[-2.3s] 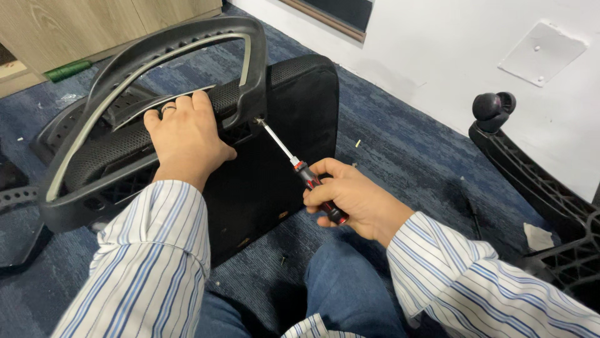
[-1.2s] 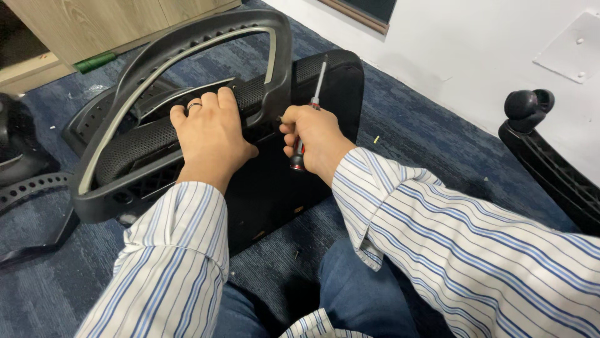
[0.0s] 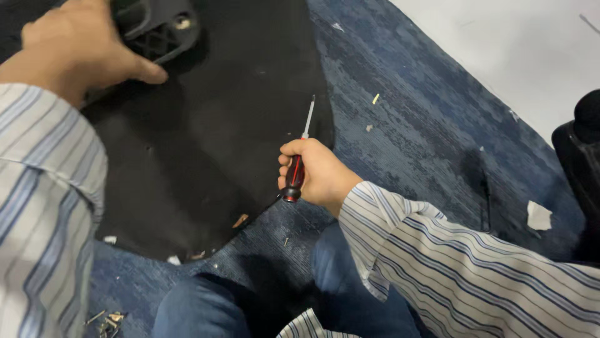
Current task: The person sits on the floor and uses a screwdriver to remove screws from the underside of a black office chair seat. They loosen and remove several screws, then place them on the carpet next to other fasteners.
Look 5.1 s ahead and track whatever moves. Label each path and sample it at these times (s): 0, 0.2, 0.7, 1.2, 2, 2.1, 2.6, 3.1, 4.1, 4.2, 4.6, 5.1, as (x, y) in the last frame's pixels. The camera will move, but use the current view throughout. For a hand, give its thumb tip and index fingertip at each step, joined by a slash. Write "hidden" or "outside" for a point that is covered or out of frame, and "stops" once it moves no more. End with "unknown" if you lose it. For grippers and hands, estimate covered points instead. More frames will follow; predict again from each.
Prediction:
red and black screwdriver: (302, 146) (305, 137) (295, 132) (247, 159) (286, 248) (257, 258) (222, 288) (213, 315) (224, 309) stops
black chair seat with armrest: (187, 117) (180, 136) (191, 298) stops
short brass screw: (286, 242) (286, 242) (286, 242) (286, 242) (286, 242) (286, 242) (286, 242) (286, 242) (286, 242) (286, 242) (290, 248) (295, 255)
left hand: (154, 84)/(96, 14) (131, 117)/(70, 79) (177, 141)/(145, 113) (222, 169)/(244, 171) (274, 273)/(265, 261) (275, 284)/(265, 274) (250, 307)/(241, 299) (241, 333)/(235, 329) (246, 328)/(240, 324) (246, 328)/(240, 323) (246, 330)/(238, 325) (250, 333)/(241, 328)
right hand: (284, 148)/(286, 153) (286, 141)/(288, 149) (279, 141)/(278, 143) (234, 168)/(229, 171) (276, 263)/(274, 262) (269, 270)/(264, 266) (289, 325)/(285, 301) (329, 269)/(328, 248) (304, 239)/(299, 231) (295, 244)/(287, 235) (302, 246)/(300, 231) (309, 252)/(299, 237)

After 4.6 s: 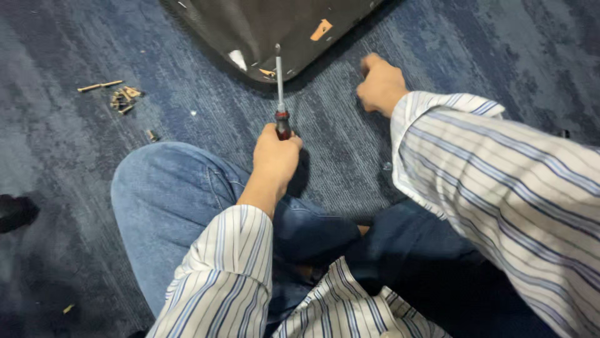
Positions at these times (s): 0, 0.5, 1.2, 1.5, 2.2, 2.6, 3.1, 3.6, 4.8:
red and black screwdriver: (282, 115) (283, 117) (293, 124) (293, 122) (290, 113) (256, 130) (195, 133) (114, 135) (110, 151)
left hand: (296, 141)/(289, 137) (300, 143)/(291, 139) (309, 149)/(301, 144) (309, 147)/(301, 144) (310, 141)/(301, 141) (282, 152)/(275, 154) (231, 159)/(224, 159) (157, 153)/(149, 151) (145, 151)/(139, 153)
right hand: (364, 92)/(365, 77) (369, 101)/(362, 83) (358, 106)/(352, 87) (356, 114)/(356, 111) (345, 135)/(339, 122) (301, 128)/(298, 133) (263, 146)/(253, 136) (207, 130)/(207, 128) (151, 139)/(145, 128)

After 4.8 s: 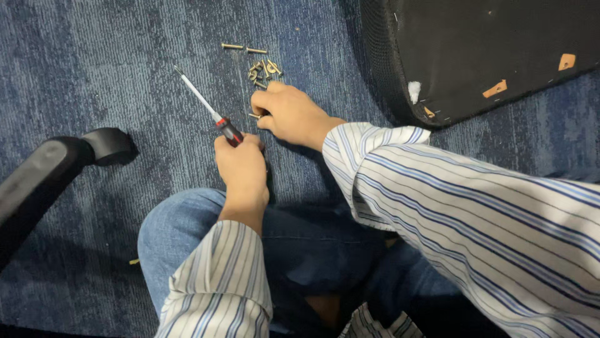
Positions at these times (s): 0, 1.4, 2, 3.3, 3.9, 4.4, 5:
red and black screwdriver: (222, 123) (200, 96) (238, 91) (317, 105) (315, 96) (335, 122) (431, 91)
bunch of brass screws and washers: (262, 70) hidden (347, 101) (368, 155) (368, 159) (373, 154) (445, 135)
left hand: (253, 137)/(246, 135) (233, 108)/(228, 104) (263, 114)/(250, 111) (325, 125)/(314, 120) (311, 116)/(298, 107) (337, 141)/(320, 144) (457, 125)/(443, 133)
right hand: (262, 125)/(261, 112) (259, 92)/(269, 87) (339, 78)/(341, 98) (375, 126)/(362, 133) (370, 134)/(362, 141) (378, 127)/(367, 135) (495, 89)/(454, 93)

